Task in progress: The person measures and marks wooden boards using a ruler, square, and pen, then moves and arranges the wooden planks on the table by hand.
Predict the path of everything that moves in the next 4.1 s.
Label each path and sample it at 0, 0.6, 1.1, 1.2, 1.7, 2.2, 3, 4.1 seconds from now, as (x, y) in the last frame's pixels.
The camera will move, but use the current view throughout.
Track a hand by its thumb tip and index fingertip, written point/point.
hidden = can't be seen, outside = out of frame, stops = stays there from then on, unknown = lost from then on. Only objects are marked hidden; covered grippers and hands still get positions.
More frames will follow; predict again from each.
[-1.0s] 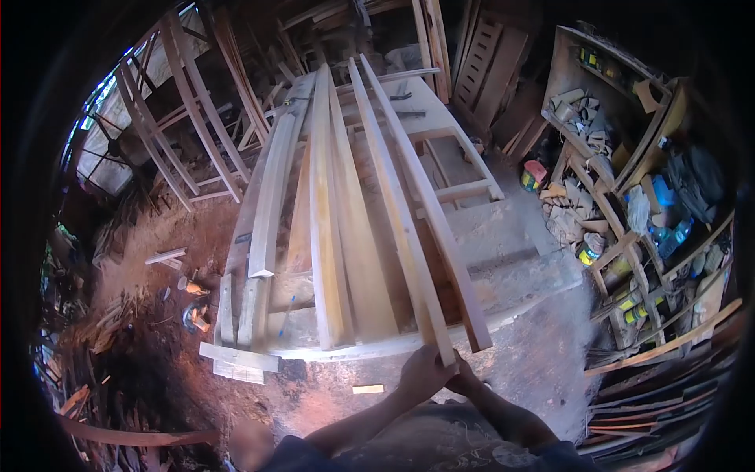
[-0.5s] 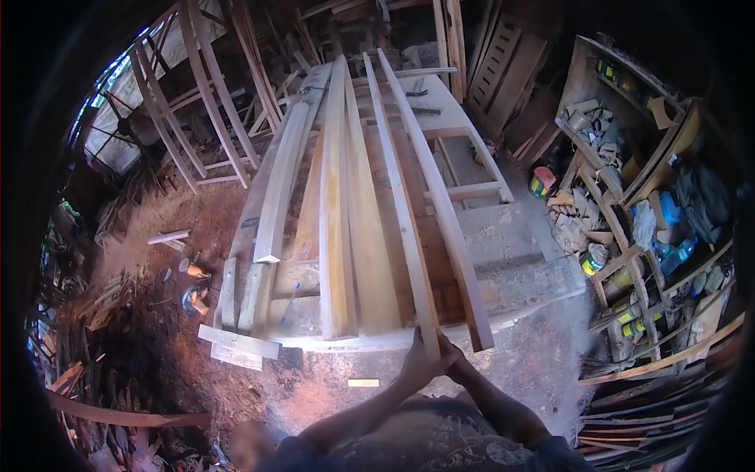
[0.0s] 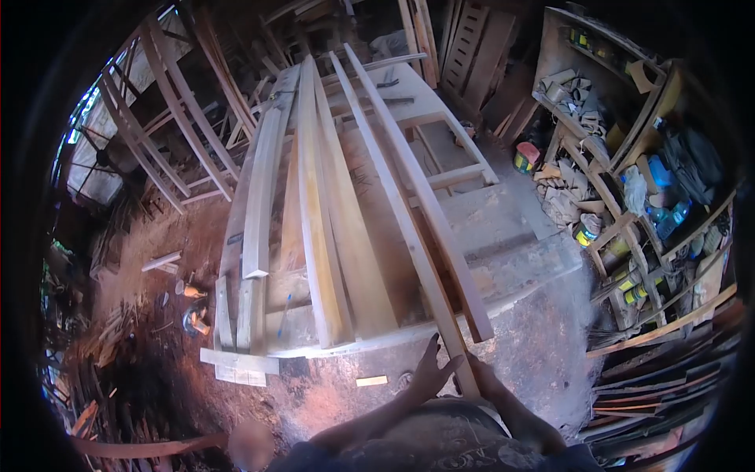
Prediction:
long pale wooden plank: (401, 212) (406, 225) (412, 250) (412, 248) (398, 215) (387, 193) stops
long pinkish wooden plank: (421, 185) (421, 185) (421, 185) (421, 185) (421, 185) (421, 185) (428, 194) (487, 325)
left hand: (460, 358)/(436, 335) (406, 382)/(405, 374) (413, 385)/(412, 374) (429, 385)/(425, 370) (475, 367)/(450, 333) (435, 301)/(418, 292) (381, 419)/(381, 407) (482, 335)/(496, 349)
right hand: (466, 354)/(454, 360) (474, 348)/(452, 366) (475, 361)/(458, 368) (475, 360)/(458, 364) (478, 361)/(454, 370) (461, 357)/(452, 365) (455, 276)/(468, 265) outside

